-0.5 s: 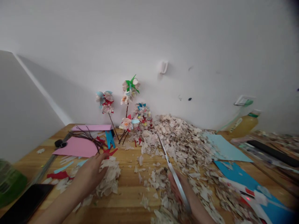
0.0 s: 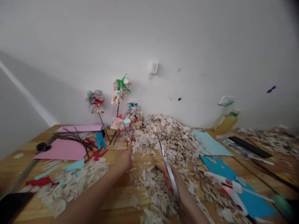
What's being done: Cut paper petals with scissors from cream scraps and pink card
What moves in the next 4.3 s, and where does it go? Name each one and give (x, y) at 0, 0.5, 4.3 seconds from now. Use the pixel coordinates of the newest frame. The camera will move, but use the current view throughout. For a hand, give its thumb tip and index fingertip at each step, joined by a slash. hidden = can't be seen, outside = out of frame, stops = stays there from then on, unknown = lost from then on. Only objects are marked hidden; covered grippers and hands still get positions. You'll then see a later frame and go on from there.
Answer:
cream paper scrap: hidden (144, 166) (151, 173)
left hand: (135, 154)/(134, 150) (142, 163)/(136, 160) (150, 173)/(146, 153)

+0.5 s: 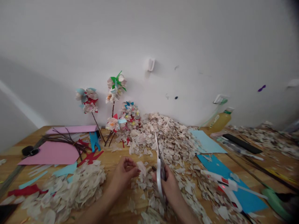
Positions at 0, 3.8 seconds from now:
cream paper scrap: (141, 169) (148, 176)
left hand: (139, 165)/(132, 163) (147, 176)/(143, 155)

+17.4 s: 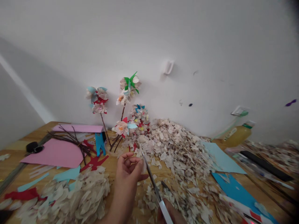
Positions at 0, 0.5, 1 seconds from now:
cream paper scrap: (142, 160) (146, 171) (159, 197)
left hand: (142, 157)/(133, 155) (149, 164)/(139, 155) (159, 201)/(160, 184)

